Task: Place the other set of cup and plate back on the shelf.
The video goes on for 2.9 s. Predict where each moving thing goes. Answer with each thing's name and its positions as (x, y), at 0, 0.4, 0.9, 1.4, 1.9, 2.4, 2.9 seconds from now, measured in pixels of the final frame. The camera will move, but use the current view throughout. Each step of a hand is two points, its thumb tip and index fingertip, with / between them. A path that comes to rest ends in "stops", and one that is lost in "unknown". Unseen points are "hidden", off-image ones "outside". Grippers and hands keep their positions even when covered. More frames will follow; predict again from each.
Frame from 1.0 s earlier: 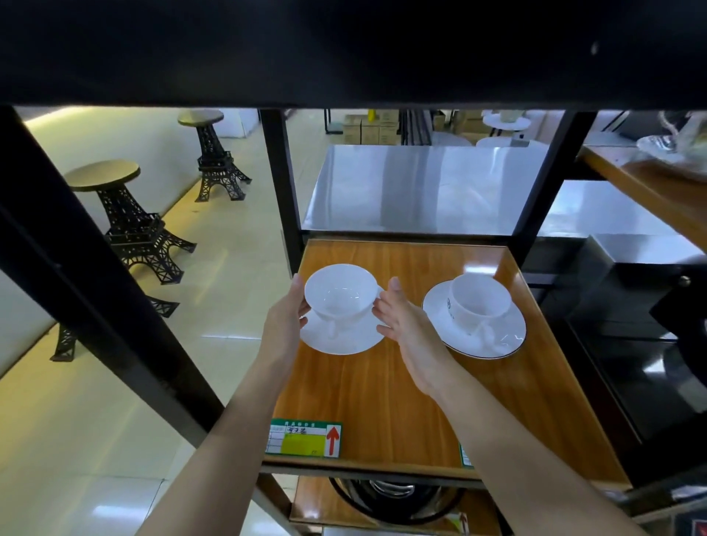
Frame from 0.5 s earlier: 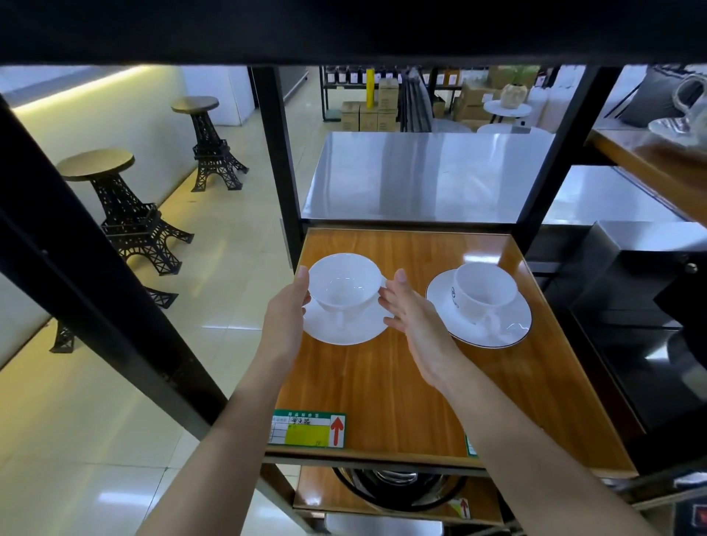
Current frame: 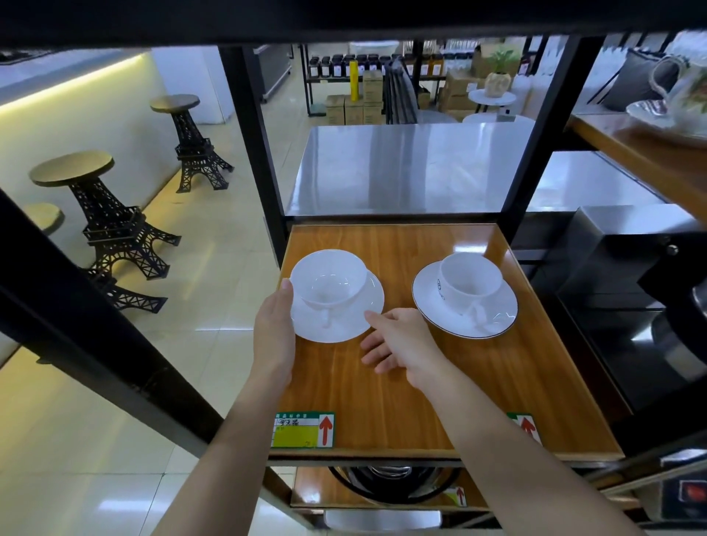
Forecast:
small white cup and dark-rimmed saucer: (466, 294) (466, 294) (466, 294) (464, 294) (468, 293) (475, 292) (490, 295)
left hand: (286, 277)/(299, 284) (291, 282)/(306, 281) (382, 281)/(388, 280) (438, 319)/(425, 308) (440, 317)/(424, 303) (447, 314)/(424, 298) (431, 329)/(423, 319)
right hand: (365, 309)/(369, 321) (377, 321)/(375, 325) (489, 289)/(478, 296) (513, 298)/(523, 294) (519, 303)/(516, 299) (527, 302)/(525, 297) (542, 312)/(545, 299)

